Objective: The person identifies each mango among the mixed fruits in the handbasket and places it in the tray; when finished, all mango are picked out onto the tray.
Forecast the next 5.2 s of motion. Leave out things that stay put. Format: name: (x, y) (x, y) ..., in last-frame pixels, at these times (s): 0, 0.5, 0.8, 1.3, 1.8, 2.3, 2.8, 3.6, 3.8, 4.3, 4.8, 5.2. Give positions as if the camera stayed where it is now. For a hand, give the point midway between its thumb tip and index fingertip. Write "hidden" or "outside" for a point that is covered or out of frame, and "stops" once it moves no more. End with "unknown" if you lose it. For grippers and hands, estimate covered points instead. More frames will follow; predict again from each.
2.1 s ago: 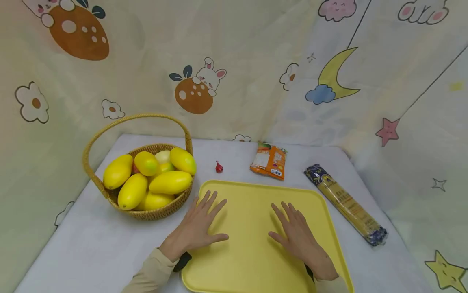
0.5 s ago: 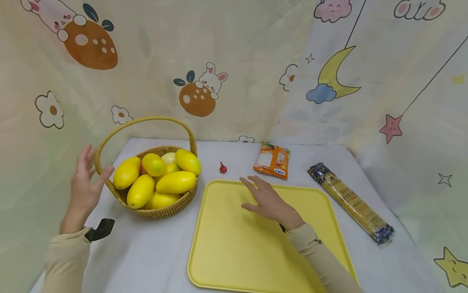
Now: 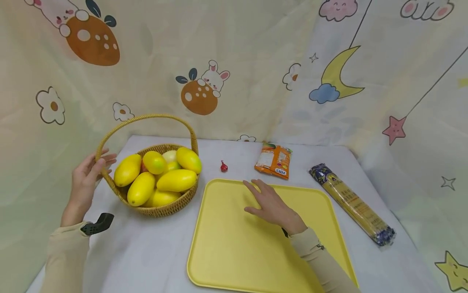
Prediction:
yellow mango: (177, 181) (177, 181) (177, 181) (177, 181) (177, 181) (177, 181) (174, 182) (175, 177) (185, 171) (215, 178) (222, 191) (220, 193)
right hand: (246, 197) (242, 197) (237, 194) (209, 179) (180, 181) (175, 184) (173, 188) (176, 183) (186, 178) (215, 183) (222, 194) (222, 196)

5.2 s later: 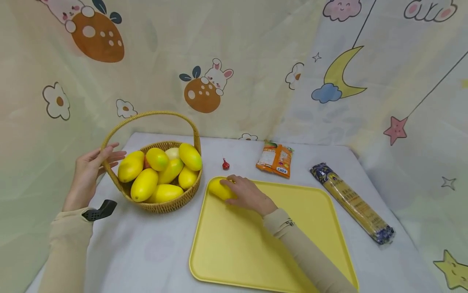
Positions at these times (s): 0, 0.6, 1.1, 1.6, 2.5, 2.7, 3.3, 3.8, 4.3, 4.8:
yellow mango with a green tip: (190, 157) (190, 157) (184, 153) (183, 153) (182, 150) (182, 150) (184, 154) (203, 154) (231, 166) (238, 179)
right hand: (224, 193) (205, 177) (184, 155) (181, 158) (182, 156) (182, 158) (183, 159) (203, 157) (230, 169) (238, 181)

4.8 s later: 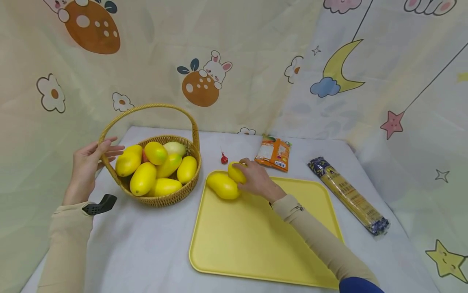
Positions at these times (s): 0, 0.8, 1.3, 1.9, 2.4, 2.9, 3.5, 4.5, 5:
yellow mango with a green tip: (238, 173) (245, 183) (243, 179) stops
right hand: (236, 176) (237, 176) (230, 171) (199, 162) (172, 155) (157, 153) (148, 155) (153, 155) (162, 154)

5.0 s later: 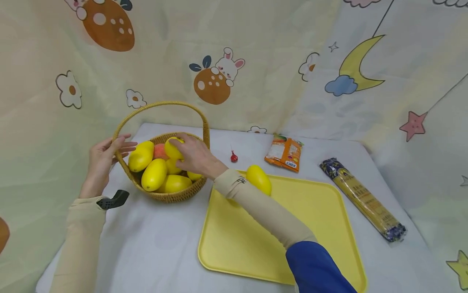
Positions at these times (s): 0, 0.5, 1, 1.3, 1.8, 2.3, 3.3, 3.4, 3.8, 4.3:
yellow mango with an orange blush: (175, 149) (202, 153) (245, 160) (263, 163) (279, 173) (277, 179) (273, 183) (273, 183) (276, 185) (276, 185)
right hand: (173, 151) (202, 155) (246, 162) (265, 165) (280, 175) (279, 182) (278, 182) (277, 180) (261, 173) (224, 168)

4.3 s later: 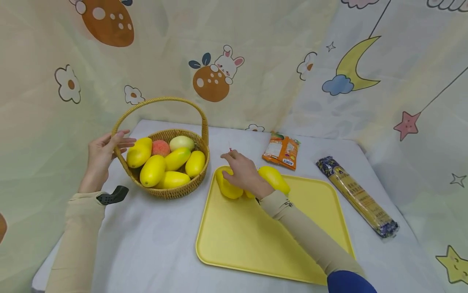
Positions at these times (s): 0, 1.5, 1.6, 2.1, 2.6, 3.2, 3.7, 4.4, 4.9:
yellow mango: (153, 171) (153, 171) (153, 171) (151, 174) (152, 174) (157, 172) (173, 170) (229, 167) (262, 169)
right hand: (223, 165) (156, 173) (154, 175) (146, 178) (147, 179) (153, 177) (171, 174) (229, 170) (261, 174)

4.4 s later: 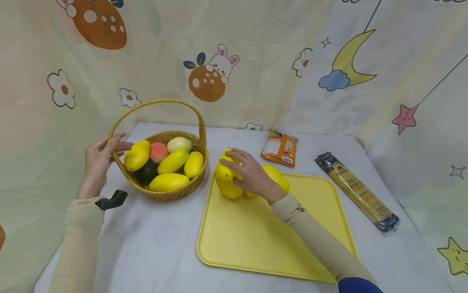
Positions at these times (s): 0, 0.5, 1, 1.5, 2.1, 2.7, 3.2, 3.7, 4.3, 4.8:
yellow mango: (227, 167) (260, 167) (282, 173) (295, 180) (296, 185) (291, 189) stops
right hand: (227, 170) (260, 173) (284, 178) (298, 183) (299, 189) (292, 195) (291, 189) (274, 184) (217, 174) (183, 164)

